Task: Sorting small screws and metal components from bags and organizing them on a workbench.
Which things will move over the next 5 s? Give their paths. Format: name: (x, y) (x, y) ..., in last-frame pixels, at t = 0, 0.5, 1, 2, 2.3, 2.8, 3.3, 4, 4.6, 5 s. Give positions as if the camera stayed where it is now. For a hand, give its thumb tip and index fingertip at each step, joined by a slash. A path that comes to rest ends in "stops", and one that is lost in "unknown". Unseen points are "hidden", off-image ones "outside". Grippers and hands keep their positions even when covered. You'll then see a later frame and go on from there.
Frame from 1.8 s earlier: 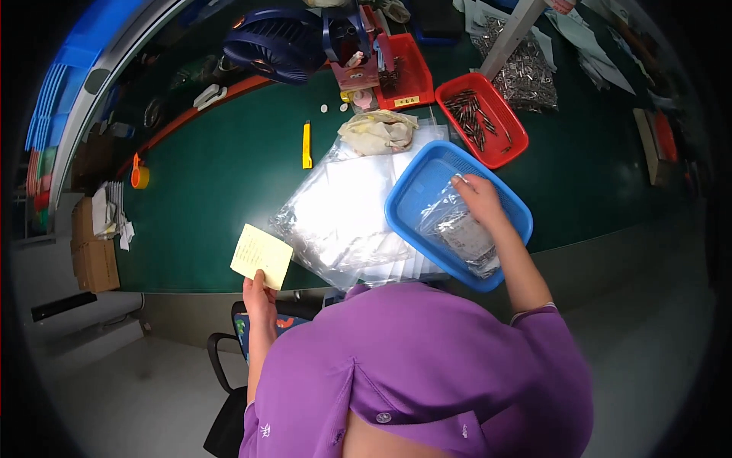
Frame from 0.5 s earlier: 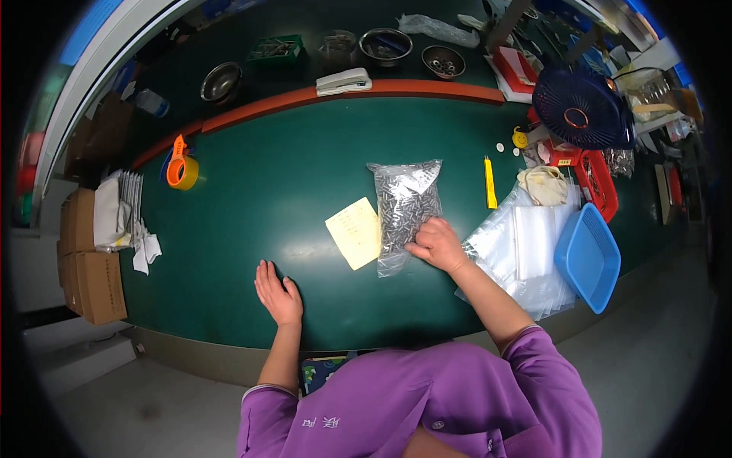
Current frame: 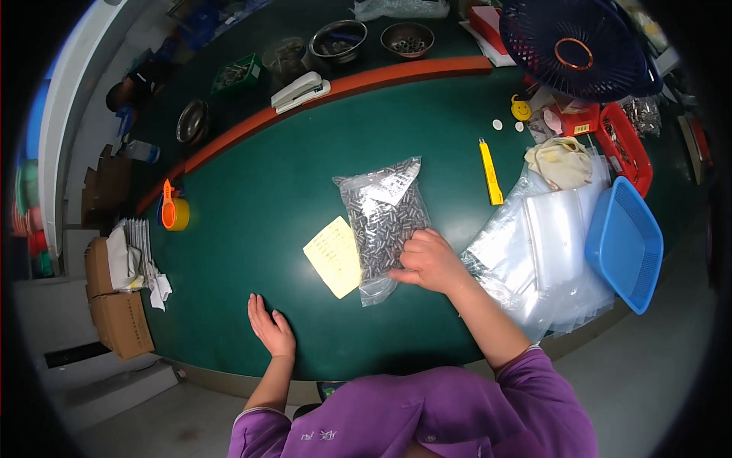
large clear zip bag with label: (385, 227) (385, 240) (384, 244) (383, 252) (375, 246) (363, 275) (381, 207) (396, 219) (398, 224) (401, 225)
labeled bag full of screws: (385, 221) (382, 220) (386, 228) (383, 235) (377, 228) (365, 261) (388, 207) (388, 232) (384, 237) (397, 222)
left hand: (273, 313)/(258, 296) (268, 301)/(252, 287) (278, 275)/(258, 263) (296, 288)/(273, 269) (381, 266)/(358, 235) (369, 268)/(334, 234) (398, 232)/(363, 173) (403, 232)/(372, 175) (405, 232)/(375, 171) (392, 229)/(385, 188)
right hand: (394, 273)/(416, 267) (400, 275)/(410, 262) (429, 257)/(427, 258) (420, 250)/(422, 249) (407, 265)/(403, 259) (403, 261)/(400, 260) (396, 205)/(402, 193) (384, 238)/(410, 204) (393, 246)/(412, 232) (410, 188)/(441, 196)

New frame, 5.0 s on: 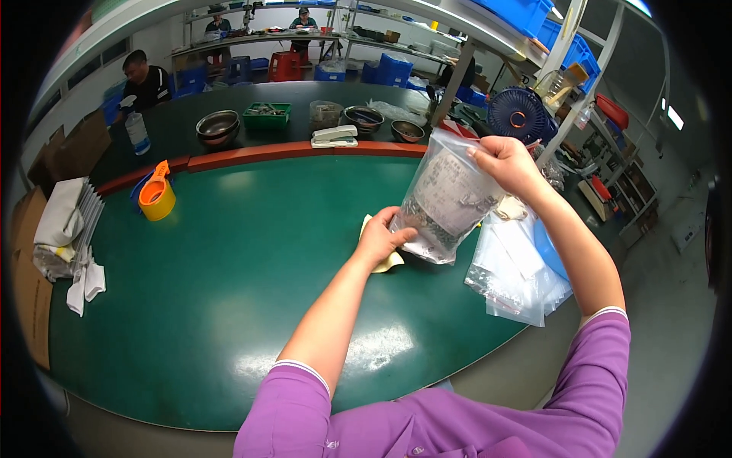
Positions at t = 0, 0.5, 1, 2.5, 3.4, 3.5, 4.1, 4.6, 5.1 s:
large clear zip bag with label: (440, 208) (438, 218) (423, 196) (356, 160) (361, 162) (361, 162) (361, 162) (361, 162) (430, 247)
labeled bag full of screws: (450, 191) (470, 175) (542, 156) (460, 233) (464, 226) (463, 226) (456, 220) (454, 221) (462, 222)
left hand: (418, 232)/(406, 209) (402, 214)/(400, 211) (376, 202)/(373, 203) (352, 204)/(323, 181) (421, 276)/(430, 267) (422, 278)/(429, 270) (419, 271)/(427, 265) (334, 186)/(309, 176) (394, 272)/(405, 265)
right hand: (471, 153)/(480, 163) (501, 125)/(499, 142) (594, 111)/(582, 109) (430, 259)/(428, 273) (438, 266)/(441, 283) (437, 266)/(438, 281) (438, 252)/(443, 262) (443, 252)/(450, 270) (426, 276)/(409, 262)

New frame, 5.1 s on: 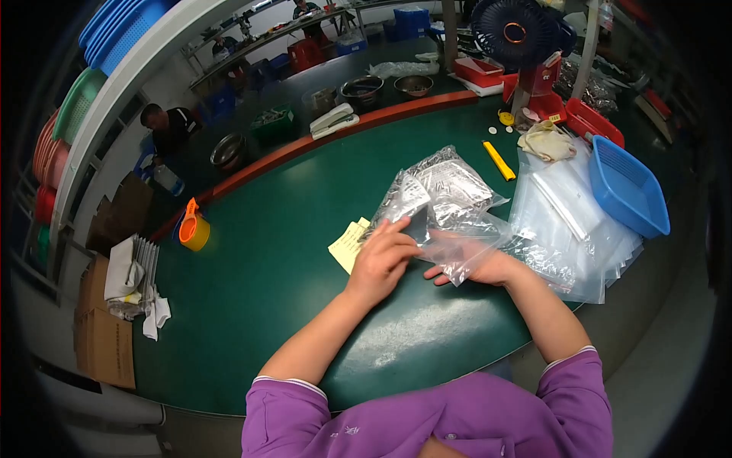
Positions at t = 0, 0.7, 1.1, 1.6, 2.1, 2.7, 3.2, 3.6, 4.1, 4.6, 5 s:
large clear zip bag with label: (435, 226) (437, 215) (401, 192) (405, 180) (412, 176) (411, 182) (403, 182) (398, 190) (404, 190) (390, 197) (382, 207)
left hand: (408, 255)/(416, 248) (421, 247)/(390, 205) (396, 231)/(396, 216) (398, 238)/(399, 219) (391, 237)/(389, 220) (394, 235)/(390, 218) (388, 226)/(385, 212) (385, 221)/(385, 211) (384, 221)/(380, 199) (382, 219)/(384, 201) (373, 212)/(376, 203)
right hand: (441, 257)/(428, 239) (476, 198)/(449, 195) (452, 181)/(433, 176) (427, 210)/(429, 184) (429, 214)/(429, 183) (425, 210)/(429, 187) (455, 140)/(456, 116) (413, 137)/(407, 162) (413, 181)/(421, 167) (410, 158)/(412, 156) (416, 209)/(407, 170)

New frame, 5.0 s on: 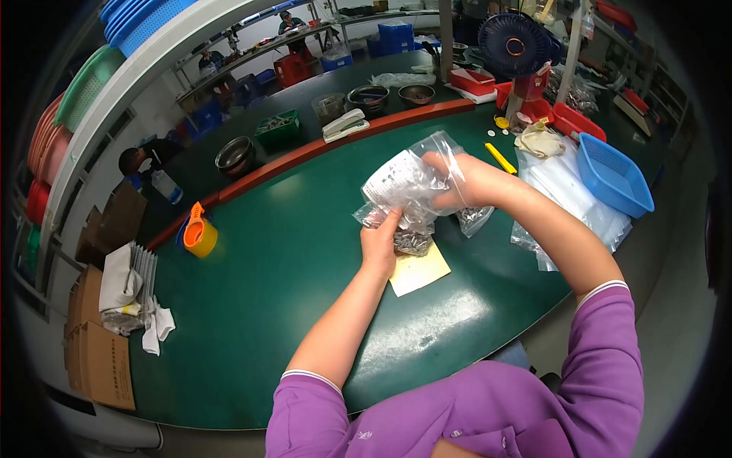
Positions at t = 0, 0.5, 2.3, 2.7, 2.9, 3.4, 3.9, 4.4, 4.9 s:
large clear zip bag with label: (409, 200) (411, 200) (400, 191) (407, 189) (410, 188) (412, 187) (419, 193) (430, 187) (431, 184)
clear bag with few screws and paper slip: (423, 197) (432, 188) (442, 168) (446, 167) (447, 169) (446, 169) (439, 185) (448, 169) (469, 163)
left hand: (398, 207)/(398, 200) (402, 209)/(403, 199) (371, 206)/(390, 197) (371, 205)/(391, 197) (372, 206)/(393, 197) (371, 206)/(390, 199) (374, 206)/(393, 197) (377, 207)/(393, 193) unknown
right hand: (441, 201)/(430, 167) (440, 181)/(427, 156) (455, 155)/(458, 148) (464, 156)/(462, 146) (465, 157)/(463, 147) (463, 157)/(456, 143) (448, 189)/(431, 163) (455, 162)/(450, 141) (476, 155)/(471, 133)

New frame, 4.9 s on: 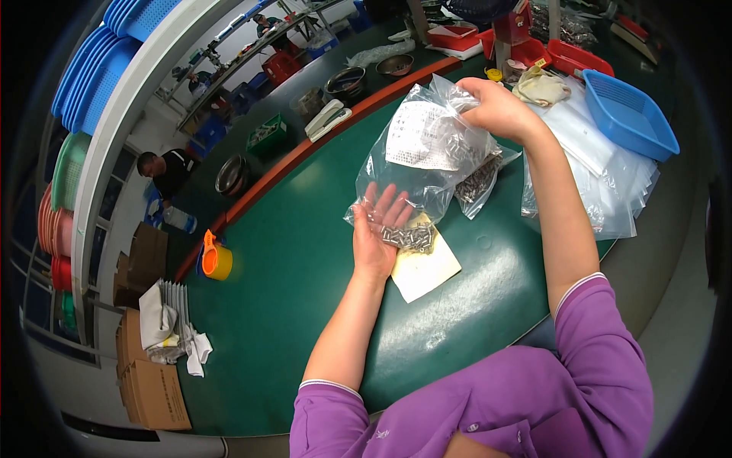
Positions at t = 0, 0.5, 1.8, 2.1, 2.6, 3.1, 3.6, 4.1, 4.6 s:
large clear zip bag with label: (400, 179) (404, 174) (388, 192) (386, 191) (371, 190) (371, 209) stops
clear bag with few screws and paper slip: (457, 132) (434, 140) (423, 151) (430, 158) (443, 91) (398, 165) (358, 156) (365, 118) (352, 166)
right hand: (462, 122)/(453, 98) (447, 131)/(437, 110) (432, 135)/(408, 97) (429, 137)/(420, 115) (466, 63)/(453, 54) (395, 135)/(395, 110) (413, 114)/(396, 92) (395, 131)/(391, 131) (395, 127)/(404, 102)

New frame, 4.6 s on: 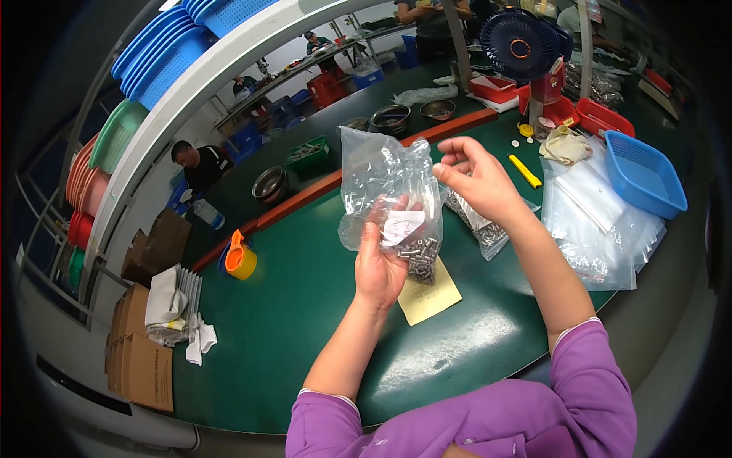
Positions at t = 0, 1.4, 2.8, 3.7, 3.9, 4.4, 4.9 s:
clear bag with few screws and paper slip: (391, 197) (393, 196) (412, 184) (409, 240) (413, 240) (432, 209) (451, 226)
left hand: (367, 220)/(386, 196) (356, 208)/(383, 208) (358, 206)/(363, 204) (408, 225)/(413, 232) (419, 230)/(420, 235) (420, 243)/(415, 254) (468, 281)/(463, 281)
right hand: (434, 169)/(444, 147) (410, 223)/(406, 210) (465, 144)/(461, 135) (422, 235)/(413, 223) (429, 228)/(422, 226) (470, 163)/(469, 161) (445, 247)/(441, 233)

